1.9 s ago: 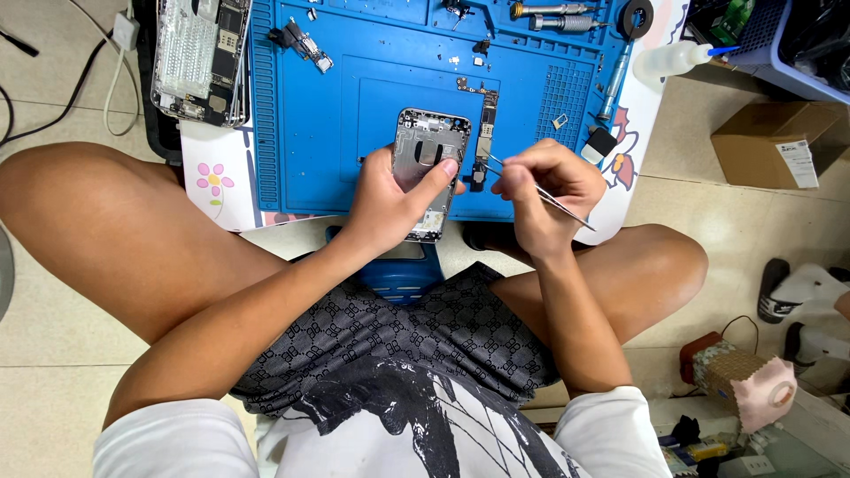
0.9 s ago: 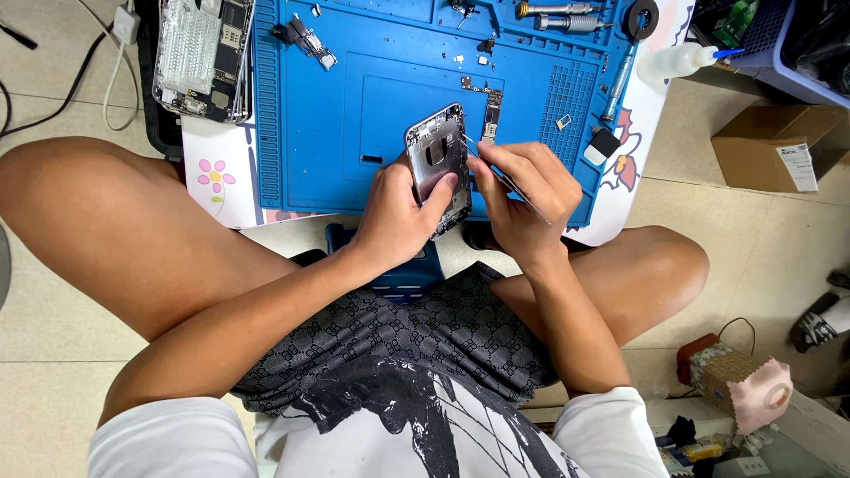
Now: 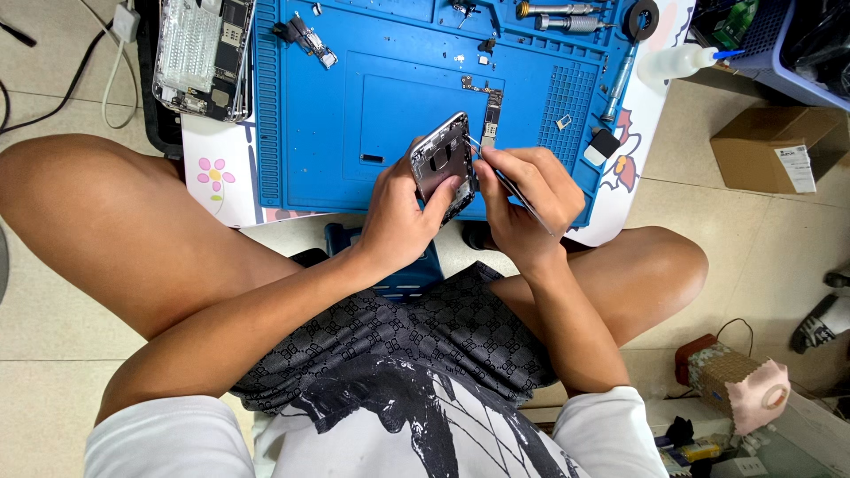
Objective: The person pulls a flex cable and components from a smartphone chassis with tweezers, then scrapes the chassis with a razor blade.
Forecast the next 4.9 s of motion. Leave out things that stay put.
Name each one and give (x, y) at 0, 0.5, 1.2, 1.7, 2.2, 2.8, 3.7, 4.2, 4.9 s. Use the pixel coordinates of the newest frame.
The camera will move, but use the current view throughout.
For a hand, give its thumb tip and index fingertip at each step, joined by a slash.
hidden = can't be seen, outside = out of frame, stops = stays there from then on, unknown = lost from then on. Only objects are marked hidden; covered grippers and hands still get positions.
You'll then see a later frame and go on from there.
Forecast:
silver smartphone chassis: (445, 170) (443, 165) (429, 161) (442, 165) (452, 177) (454, 176) (449, 166) (455, 183) (450, 188)
curved metal tweezers: (513, 187) (508, 190) (605, 94) (573, 59) (564, 54) (529, 45) (599, 131) (537, 174) (522, 176)
left hand: (456, 171)/(453, 150) (452, 173)/(457, 149) (443, 153)/(426, 102) (451, 161)/(416, 114) (448, 154)/(430, 139) (452, 155)/(429, 148) (450, 148)/(423, 127) (458, 164)/(447, 127) (457, 172)/(452, 134)
right hand: (481, 156)/(481, 150) (477, 156)/(475, 154) (576, 66)/(568, 63) (544, 36)/(539, 32) (535, 29)/(531, 25) (498, 25)/(497, 18) (575, 114)/(576, 93) (498, 155)/(504, 146) (480, 166)/(484, 165)

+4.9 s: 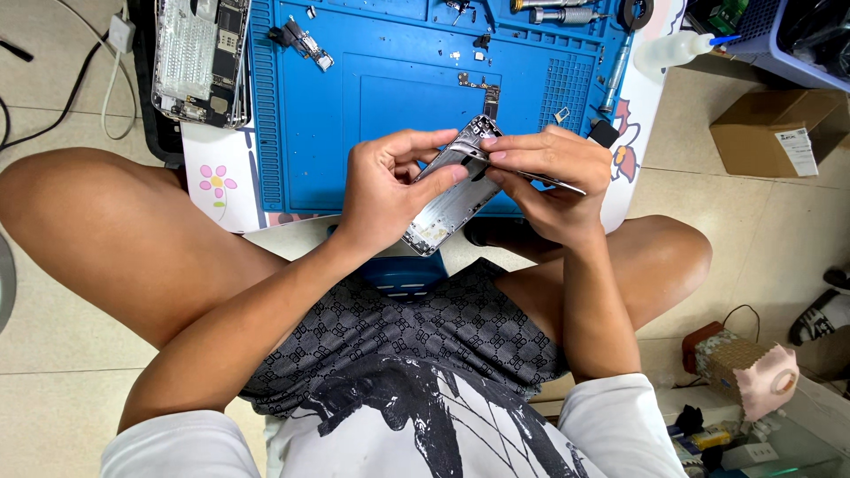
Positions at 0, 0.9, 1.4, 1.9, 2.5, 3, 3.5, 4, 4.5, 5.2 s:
silver smartphone chassis: (452, 186) (451, 192) (450, 197) (455, 207) (448, 217) (445, 217) (447, 197) (449, 197) (441, 173) (437, 186)
curved metal tweezers: (523, 171) (524, 169) (529, 165) (537, 156) (533, 154) (527, 151) (569, 63) (519, 36) (563, 96) (507, 161)
left hand: (458, 170)/(451, 132) (459, 179)/(458, 142) (456, 184)/(460, 142) (457, 192)/(465, 155) (452, 205)/(468, 168) (450, 204)/(466, 170) (451, 169)/(464, 150) (450, 171)/(465, 153) (428, 149)/(445, 126) (424, 162)/(450, 132)
right hand: (481, 163)/(484, 162) (481, 166)/(491, 167) (486, 167)/(495, 166) (491, 163)/(500, 162) (492, 169)/(501, 168) (489, 169)/(496, 164) (539, 60)/(544, 53) (494, 30)/(493, 18) (532, 88)/(542, 78) (470, 165)/(481, 163)

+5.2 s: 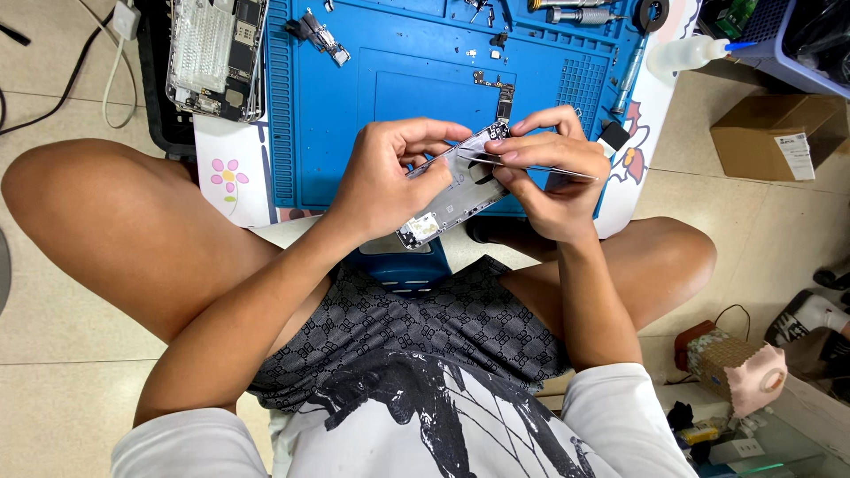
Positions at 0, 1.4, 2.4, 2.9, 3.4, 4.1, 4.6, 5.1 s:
silver smartphone chassis: (456, 186) (455, 195) (456, 170) (457, 136) (467, 108) (516, 87) (512, 88) (472, 128)
curved metal tweezers: (527, 163) (530, 158) (598, 45) (620, 23) (531, 141) (565, 124) (567, 130) (538, 161)
left hand: (443, 162)/(471, 133) (444, 172)/(470, 144) (442, 152)/(460, 129) (431, 121)/(436, 108) (446, 121)/(427, 89) (474, 141)/(478, 102) (470, 139)/(470, 97) (472, 126)/(474, 88)
right hand: (490, 166)/(501, 165) (495, 162)/(505, 153) (571, 34)/(582, 22) (591, 13)/(593, 3) (510, 139)/(495, 116) (528, 119)/(520, 147) (538, 119)/(527, 154) (504, 147)/(497, 174)

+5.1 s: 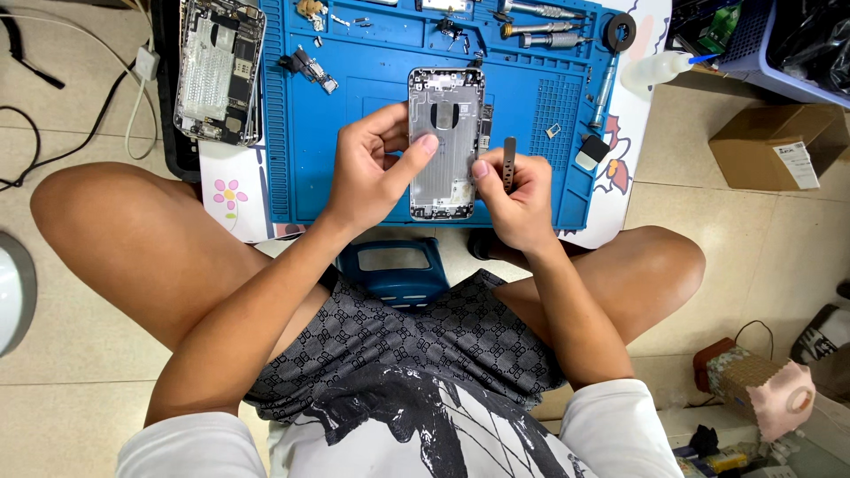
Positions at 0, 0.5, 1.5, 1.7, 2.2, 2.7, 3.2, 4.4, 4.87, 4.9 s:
silver smartphone chassis: (444, 143) (432, 159) (449, 183) (459, 191) (451, 201) (452, 202) (452, 204) (429, 223) (436, 217) (436, 217)
curved metal tweezers: (509, 173) (486, 177) (568, 167) (536, 192) (492, 224) (479, 242) (483, 241) (499, 249) (478, 236) (478, 236)
left hand: (439, 140)/(441, 108) (432, 136)/(433, 131) (432, 169)/(431, 120) (450, 183)/(464, 152) (440, 177)/(440, 207) (440, 196)/(457, 192) (442, 198)/(458, 174) (423, 182)/(450, 182) (432, 191)/(457, 173) (433, 192)/(457, 174)
right hand: (477, 160)/(472, 186) (456, 177)/(462, 208) (593, 160)/(545, 146) (513, 184)/(508, 183) (465, 197)/(462, 203) (467, 216)/(447, 216) (467, 211)/(451, 220) (467, 229)/(476, 237) (456, 211)/(453, 217) (454, 213)/(450, 218)

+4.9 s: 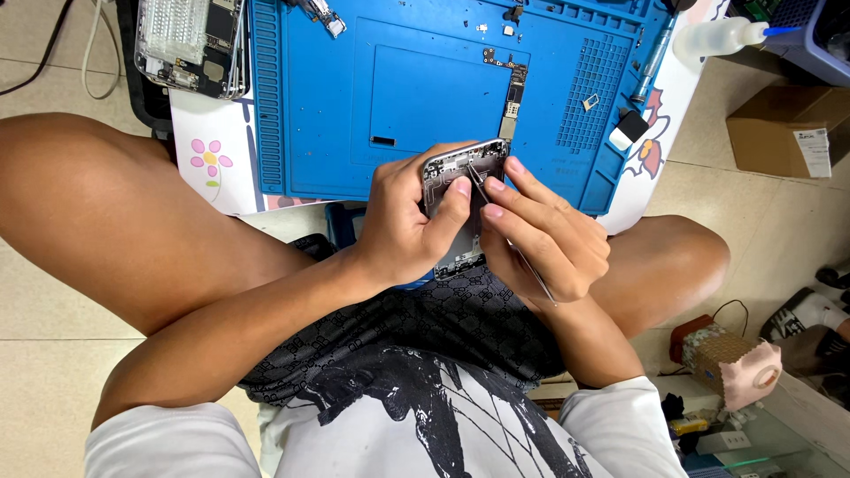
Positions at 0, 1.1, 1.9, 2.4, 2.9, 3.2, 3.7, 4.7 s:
curved metal tweezers: (513, 235) (521, 235) (516, 237) (523, 236) (531, 235) (522, 240) (520, 247) (517, 247)

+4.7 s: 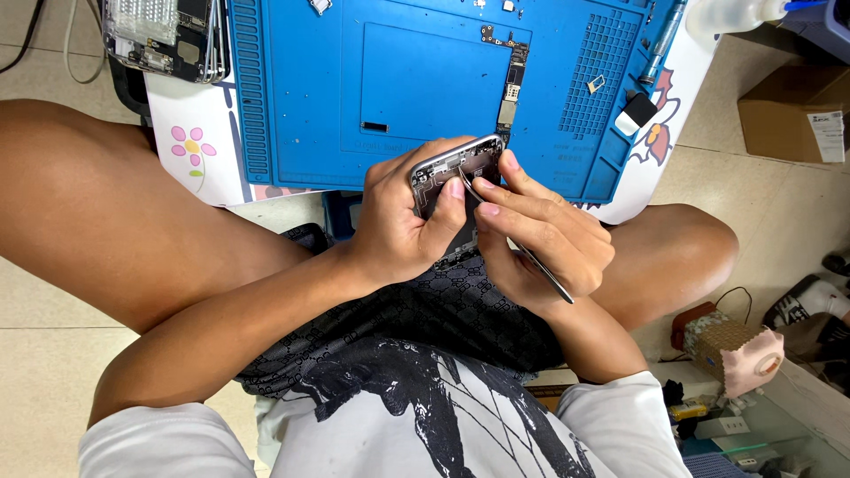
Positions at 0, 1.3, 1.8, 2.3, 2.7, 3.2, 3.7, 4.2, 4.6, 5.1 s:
silver smartphone chassis: (457, 197) (453, 198) (453, 197) (445, 198) (445, 199) (441, 199) (439, 200) (444, 202) stops
curved metal tweezers: (515, 242) (502, 220) (515, 219) (517, 226) (517, 229) (517, 235) (515, 237) (520, 229) stops
left hand: (453, 177)/(482, 140) (449, 163)/(476, 147) (452, 158)/(471, 166) (453, 137)/(478, 156) (451, 142)/(480, 151) (448, 152)/(482, 145) (446, 153)/(476, 157) (444, 155)/(479, 154) (430, 149)/(457, 178) (422, 150)/(433, 185)
right hand: (476, 201)/(473, 216) (473, 181)/(460, 197) (479, 182)/(474, 194) (472, 192)/(479, 200) (475, 198)/(482, 204) (471, 209)/(479, 211) (469, 209)/(474, 213) (474, 202)/(484, 201) stops

